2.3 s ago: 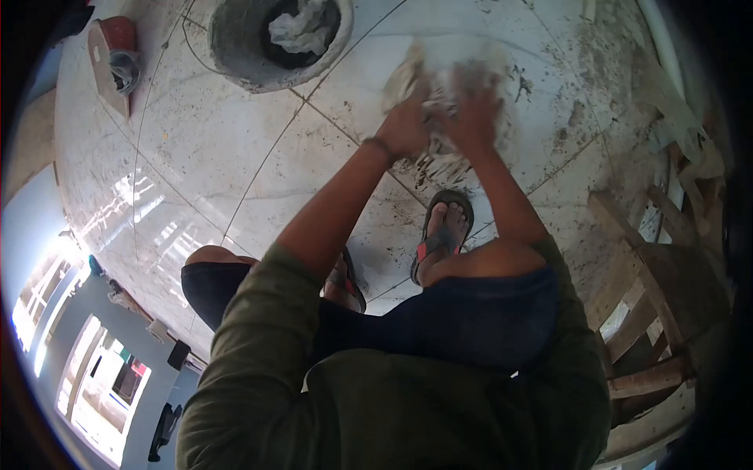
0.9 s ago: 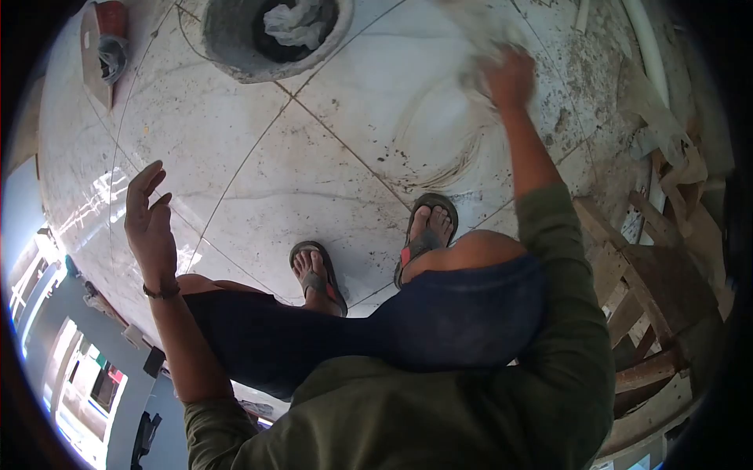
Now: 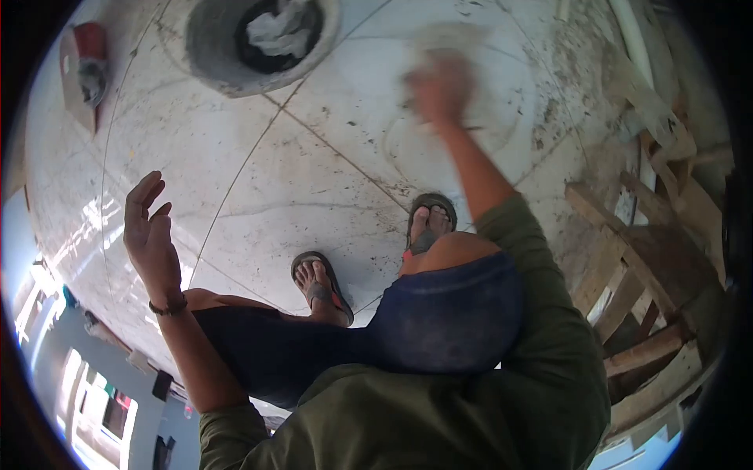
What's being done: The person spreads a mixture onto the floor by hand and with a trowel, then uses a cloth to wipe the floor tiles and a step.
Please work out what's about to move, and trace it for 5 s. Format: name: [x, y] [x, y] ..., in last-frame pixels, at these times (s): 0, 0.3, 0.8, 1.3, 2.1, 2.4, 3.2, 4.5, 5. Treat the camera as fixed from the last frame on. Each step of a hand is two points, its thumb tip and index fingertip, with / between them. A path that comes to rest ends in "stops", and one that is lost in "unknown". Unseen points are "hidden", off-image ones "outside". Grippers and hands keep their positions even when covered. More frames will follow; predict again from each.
dirty white cloth: [447, 65] [456, 140] [396, 61] [466, 7] [472, 131] [485, 130] [475, 131] [465, 176] [517, 241]
grey bucket with a rag inside: [264, 35] [264, 35] [264, 35] [264, 35] [264, 35] [276, 38] [116, 46] [103, 39] [103, 39]
left hand: [161, 219]/[155, 174] [154, 208]/[150, 164] [168, 200]/[166, 153] [174, 204]/[174, 158] [258, 75]/[266, 78] [277, 94]/[285, 82] [129, 64]/[145, 74] [473, 167]/[465, 132] [511, 224]/[521, 167]
right hand: [414, 86]/[429, 73] [450, 135]/[462, 121] [379, 40]/[385, 17] [450, 1]/outside [465, 155]/[482, 138] [470, 160]/[487, 145] [469, 157]/[483, 142] [432, 189]/[454, 174] [568, 278]/[558, 270]

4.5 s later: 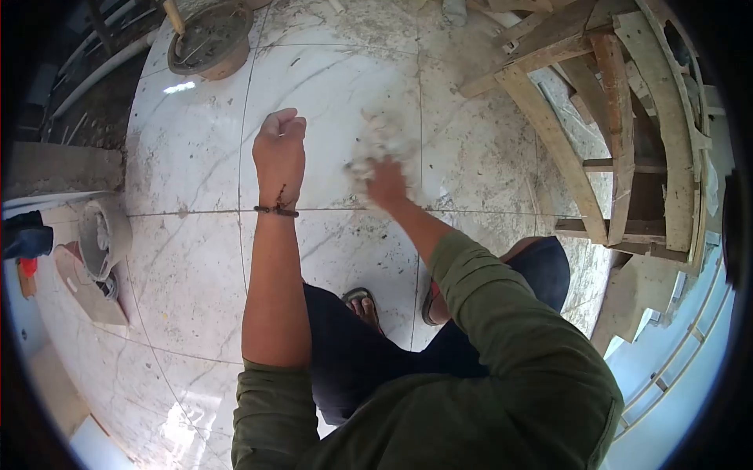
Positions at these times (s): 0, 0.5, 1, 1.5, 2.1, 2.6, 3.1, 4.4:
dirty white cloth: [379, 153] [345, 120] [390, 67] [418, 81] [715, 138] hidden outside [31, 165]
wooden slat and mallet: hidden hidden hidden [699, 104] [699, 104] [694, 86] hidden outside
left hand: [299, 121]/[293, 116] [327, 117]/[329, 99] [280, 122]/[269, 108] [368, 113]/[354, 90] [646, 145]/[639, 106] unknown
right hand: [368, 180]/[372, 159] [377, 97]/[381, 104] [539, 42]/[535, 39] [588, 63]/[586, 53] unknown

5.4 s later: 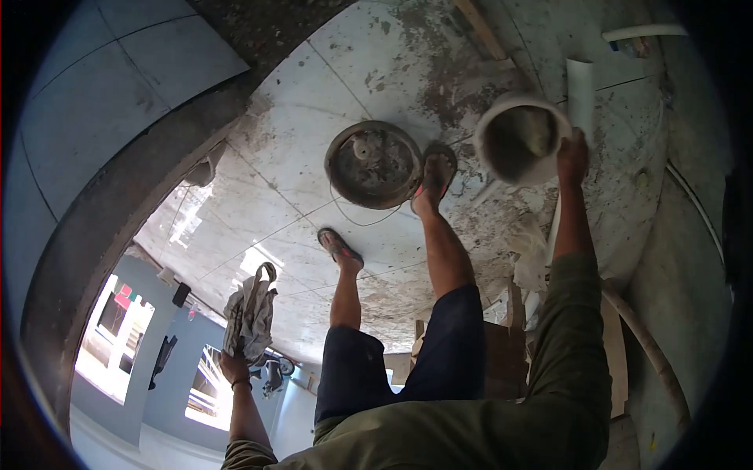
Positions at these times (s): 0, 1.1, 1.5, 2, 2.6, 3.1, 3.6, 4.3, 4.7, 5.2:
dirty white cloth: [251, 317] [257, 325] [260, 338] outside [400, 433] [444, 409] [440, 411] [414, 403] [410, 399] [371, 390]
dark mortar bucket with a trowel: [374, 164] [431, 79] [442, 75] stops
pale bucket with a sponge: [522, 141] [550, 134] stops
wooden work table: [506, 347] [506, 347] [506, 347] [506, 347] [506, 347] [506, 347] [506, 347] [494, 361] [490, 376] [484, 391]
left hand: [239, 343]/[226, 350] [242, 350]/[229, 351] [247, 360]/[242, 350] outside [422, 442]/[418, 436] [468, 411]/[470, 403] [467, 409]/[467, 398] [445, 408]/[439, 395] [443, 404]/[437, 393] [397, 401]/[396, 394]
right hand: [566, 139]/[574, 129] [478, 16]/[475, 28] [417, 297]/[432, 266] outside [425, 421]/[425, 417] [415, 408]/[412, 400] [421, 413]/[416, 403] [472, 410]/[468, 400] [472, 416]/[469, 406] [370, 402]/[369, 397]

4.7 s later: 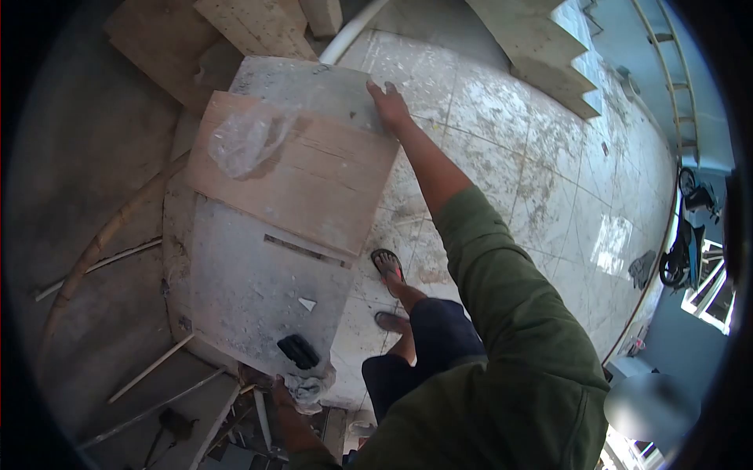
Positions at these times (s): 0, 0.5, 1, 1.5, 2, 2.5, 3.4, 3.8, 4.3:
dirty white cloth: [308, 388] [353, 395] [553, 312] [649, 115] hidden hidden [612, 36] [613, 115] [622, 142]
wooden work table: [288, 211] [284, 230] stops
left hand: [277, 375]/[284, 374] [324, 391]/[321, 391] [498, 329]/[499, 306] [533, 136]/[513, 143] outside unknown
right hand: [368, 84]/[388, 86] [506, 305]/[508, 297] [592, 277]/[570, 269] [679, 66]/[666, 59] unknown

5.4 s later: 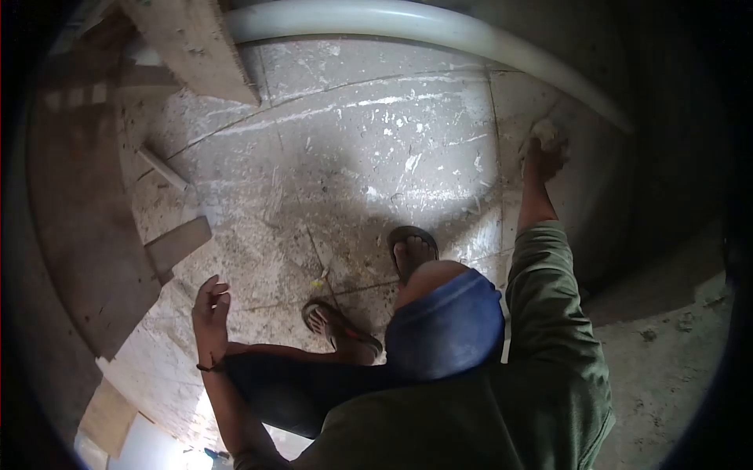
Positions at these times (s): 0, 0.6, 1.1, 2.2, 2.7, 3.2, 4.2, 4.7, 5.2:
dirty white cloth: [546, 141] [335, 143] [477, 100] hidden hidden hidden [263, 44] [223, 72] [185, 105]
long white pipe: [424, 26] [424, 26] [441, 24] hidden hidden hidden [362, 21] stops
broad wooden plank: [194, 47] [194, 47] [194, 47] [194, 47] [194, 47] [194, 47] [131, 111] [161, 77] [191, 50]
left hand: [226, 298]/[217, 279] [221, 287]/[215, 269] [358, 27]/outside unknown
right hand: [533, 137]/[557, 143] [349, 153]/[358, 120] [471, 118]/[491, 99] unknown

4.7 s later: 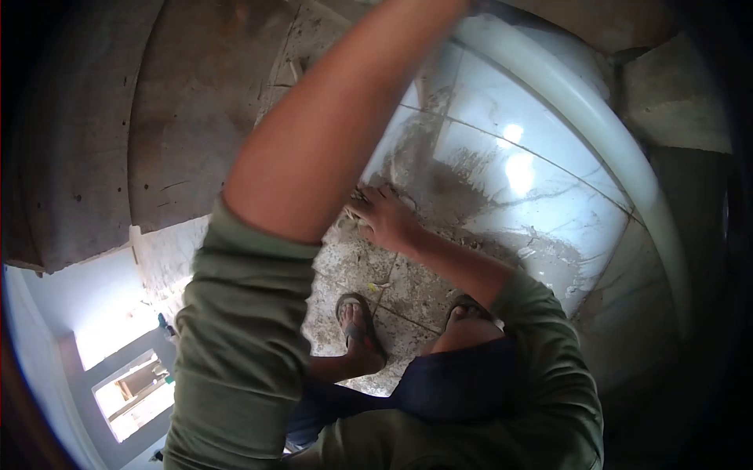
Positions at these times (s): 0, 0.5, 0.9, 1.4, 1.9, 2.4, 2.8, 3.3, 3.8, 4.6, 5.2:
dirty white cloth: [420, 56] [367, 61] [325, 68] [333, 67] [340, 67] [347, 66] [343, 172] [360, 248] [358, 266] [552, 392] [510, 257]
broad wooden plank: [374, 22] [413, 18] [436, 17] stops
short white pipe: [309, 102] [309, 102] [309, 102] [309, 102] [309, 102] [283, 241] [247, 230] [266, 334] hidden hidden hidden

